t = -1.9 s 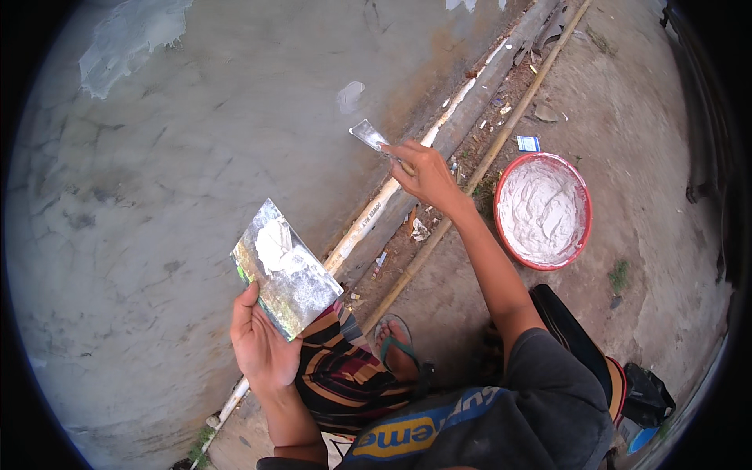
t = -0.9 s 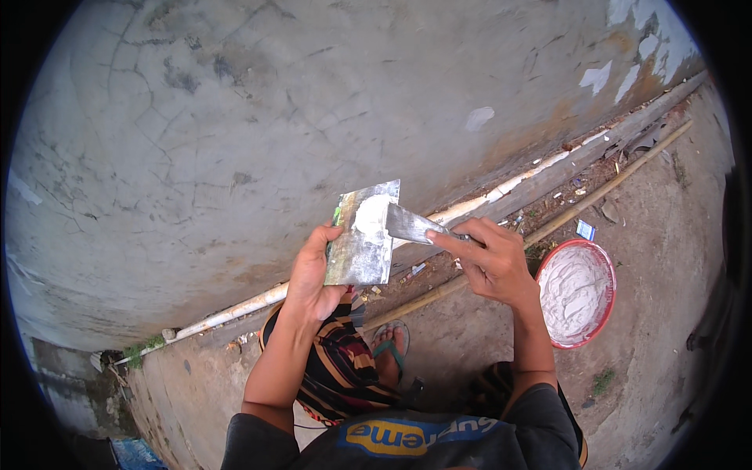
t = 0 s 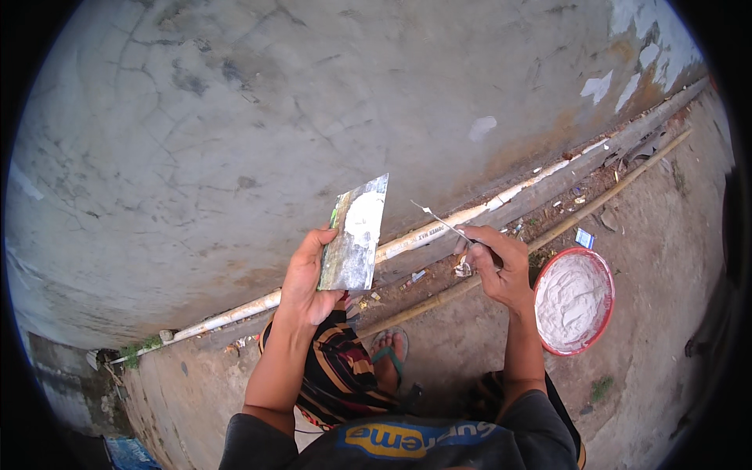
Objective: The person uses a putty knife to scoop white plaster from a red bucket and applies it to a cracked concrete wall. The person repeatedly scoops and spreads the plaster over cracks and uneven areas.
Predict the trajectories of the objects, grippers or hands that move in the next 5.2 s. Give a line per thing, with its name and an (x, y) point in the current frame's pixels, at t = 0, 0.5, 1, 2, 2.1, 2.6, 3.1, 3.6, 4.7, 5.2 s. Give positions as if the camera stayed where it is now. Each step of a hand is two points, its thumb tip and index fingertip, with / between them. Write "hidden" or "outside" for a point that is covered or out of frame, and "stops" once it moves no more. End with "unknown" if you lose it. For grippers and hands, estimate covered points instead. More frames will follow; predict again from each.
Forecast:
flat rectangular metal plate: (354, 235) (373, 256) (376, 257) (372, 252) (372, 252) (369, 248) (343, 228) (349, 230) (352, 229) (363, 238)
putty knife with wooden handle: (455, 229) (442, 245) (466, 259) (462, 232) (461, 232) (449, 230) (430, 245) (419, 242) (442, 216) (448, 226)
left hand: (333, 225)/(353, 220) (350, 242)/(376, 225) (350, 241)/(375, 229) (347, 242)/(369, 230) (346, 243)/(369, 230) (347, 234)/(367, 236) (325, 228)/(340, 229) (333, 227)/(347, 229) (325, 229)/(343, 228) (337, 235)/(335, 220)
right hand: (466, 247)/(454, 233) (452, 234)/(450, 254) (479, 246)/(490, 261) (482, 232)/(484, 243) (482, 232)/(484, 243) (461, 225)/(461, 246) (441, 240)/(439, 259) (430, 243)/(420, 248) (435, 236)/(441, 208) (484, 249)/(460, 223)

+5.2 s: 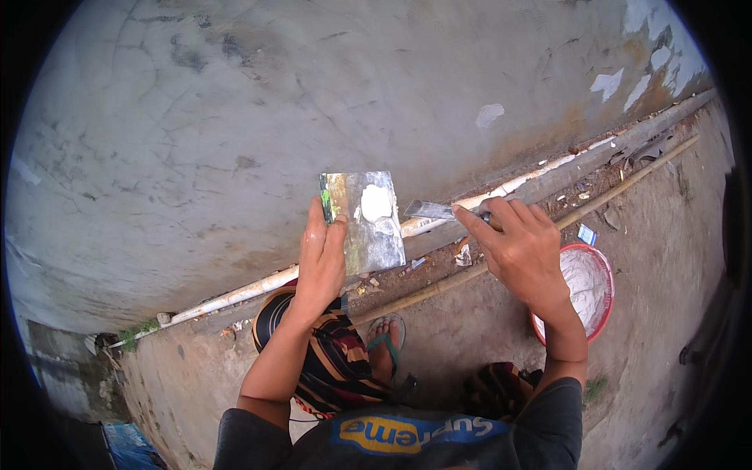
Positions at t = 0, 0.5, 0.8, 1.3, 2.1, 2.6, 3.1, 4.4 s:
flat rectangular metal plate: (364, 221) (367, 223) (348, 219) (324, 228) (318, 233) stops
putty knife with wooden handle: (452, 213) (434, 221) (447, 252) (516, 190) (495, 142) (449, 151) (494, 147) (529, 156)
left hand: (338, 217)/(336, 202) (344, 216)/(341, 209) (321, 215)/(324, 205) (298, 223)/(320, 217) (288, 229)/(311, 225) (295, 226)/(320, 221) stops
right hand: (488, 238)/(465, 210) (470, 244)/(446, 217) (479, 261)/(458, 239) (518, 191)/(519, 175) (486, 155)/(497, 140) (438, 167)/(454, 148) (491, 147)/(495, 134) (532, 156)/(535, 141)

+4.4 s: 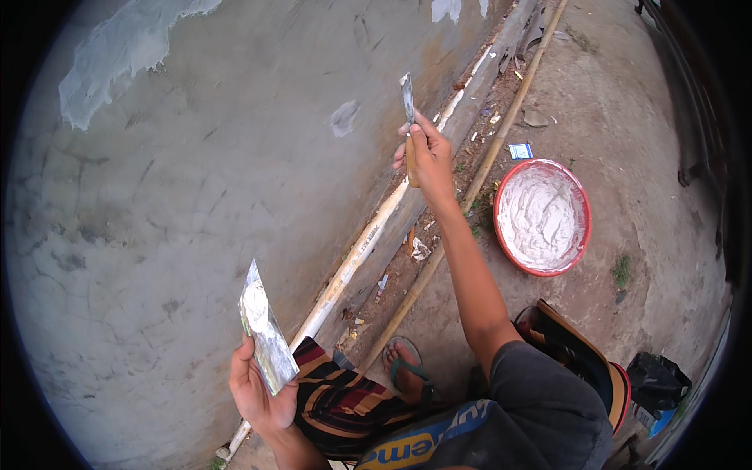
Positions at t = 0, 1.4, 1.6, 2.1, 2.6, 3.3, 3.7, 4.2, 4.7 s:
flat rectangular metal plate: (266, 330) (280, 319) (284, 316) stops
putty knife with wooden handle: (410, 127) (378, 105) (382, 137) (393, 128) (380, 144) (416, 121) (388, 158) (396, 141) (423, 156)
left hand: (243, 339)/(253, 325) (255, 328)/(269, 315) (257, 325)/(273, 312) (257, 326)/(270, 313) (260, 326)/(273, 302) (260, 325)/(274, 310) (261, 323)/(276, 302) (261, 326)/(275, 310) (254, 329)/(267, 308)
right hand: (411, 126)/(407, 108) (373, 126)/(376, 105) (387, 151)/(384, 132) (402, 142)/(397, 124) (379, 160)/(380, 137) (412, 135)/(412, 120) (394, 174)/(391, 155) (396, 146)/(395, 132) (428, 157)/(413, 141)

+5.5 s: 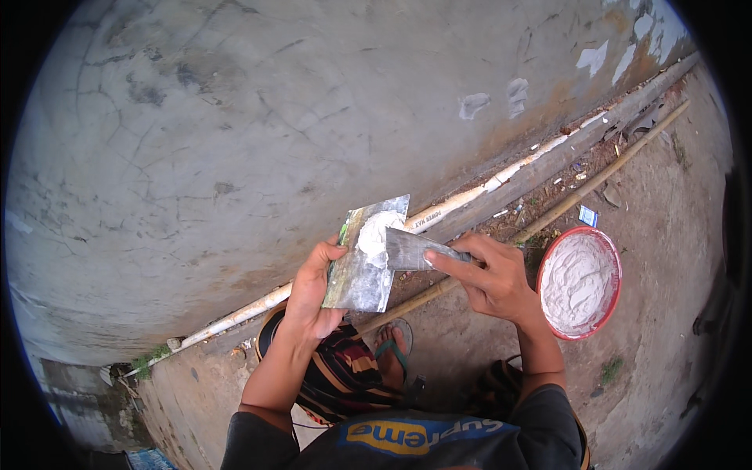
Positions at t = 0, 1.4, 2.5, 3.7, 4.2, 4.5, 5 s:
flat rectangular metal plate: (367, 254) (360, 271) (356, 253) (367, 258) (370, 252) (369, 249) (377, 240)
putty knife with wooden handle: (428, 254) (426, 255) (443, 250) (458, 212) (454, 227) (449, 238) (460, 227)
left hand: (340, 244)/(364, 228) (333, 253)/(368, 235) (334, 235)/(359, 226) (337, 248)/(338, 221) (343, 244)/(347, 219) (341, 239)/(351, 220) (352, 236)/(357, 213)
right hand: (459, 272)/(429, 254) (433, 254)/(443, 273) (456, 252)/(455, 260) (480, 219)/(473, 207) (476, 233)/(471, 222) (473, 244)/(468, 234) (477, 235)/(471, 228)

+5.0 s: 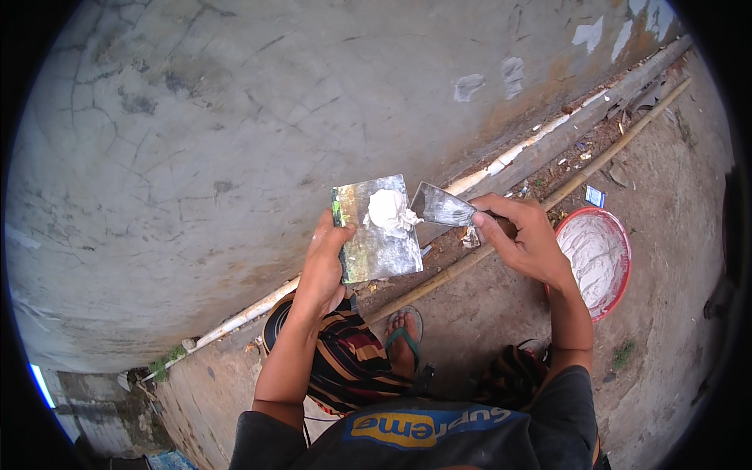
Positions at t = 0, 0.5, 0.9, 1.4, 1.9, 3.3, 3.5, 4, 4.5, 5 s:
flat rectangular metal plate: (377, 229) (380, 231) (376, 233) (336, 228) (312, 261) (304, 267) (308, 268) (320, 262) (323, 265) (318, 269)
putty knife with wooden handle: (459, 211) (458, 206) (444, 219) (518, 172) (482, 157) (467, 145) (448, 161) (483, 146) (501, 155) (455, 167)
left hand: (351, 227)/(356, 203) (353, 228)/(355, 204) (350, 227)/(356, 206) (297, 235)/(301, 205) (271, 273)/(282, 230) (263, 265)/(282, 230) (265, 268)/(284, 232) (278, 265)/(297, 224) (282, 269)/(300, 226) (277, 273)/(295, 228)
right hand: (477, 219)/(471, 212) (476, 212)/(474, 202) (468, 229)/(462, 217) (522, 179)/(518, 156) (476, 165)/(480, 152) (457, 150)/(469, 139) (443, 162)/(453, 149) (478, 144)/(483, 136) (496, 155)/(499, 145) (455, 164)/(465, 152)

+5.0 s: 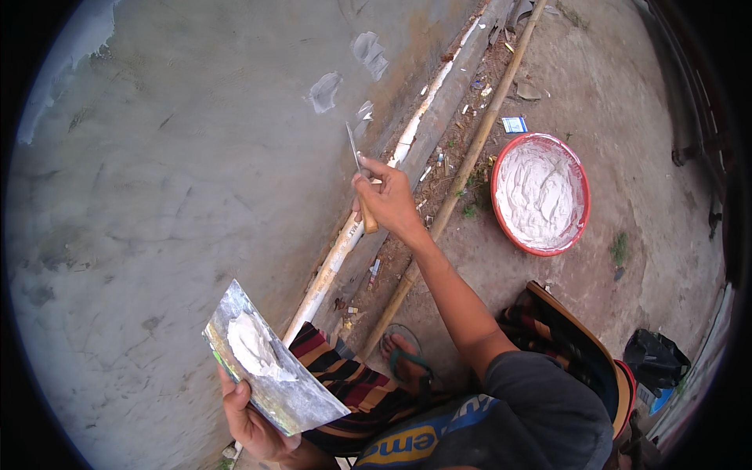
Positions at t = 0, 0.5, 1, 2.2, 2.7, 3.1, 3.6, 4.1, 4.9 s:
flat rectangular metal plate: (270, 361) (273, 361) (276, 356) (279, 354) (279, 355) (278, 357) (276, 360) (280, 353) (314, 289)
putty knife with wooden handle: (360, 174) (375, 170) (381, 159) (404, 134) (382, 158) (371, 162) (347, 141) (369, 120) (350, 271)
right hand: (357, 172)/(363, 154) (372, 175)/(371, 158) (380, 160)/(376, 145) (402, 156)/(398, 139) (388, 172)/(383, 147) (381, 181)/(373, 156) (341, 169)/(348, 135) (371, 151)/(370, 125) (416, 262)/(357, 268)

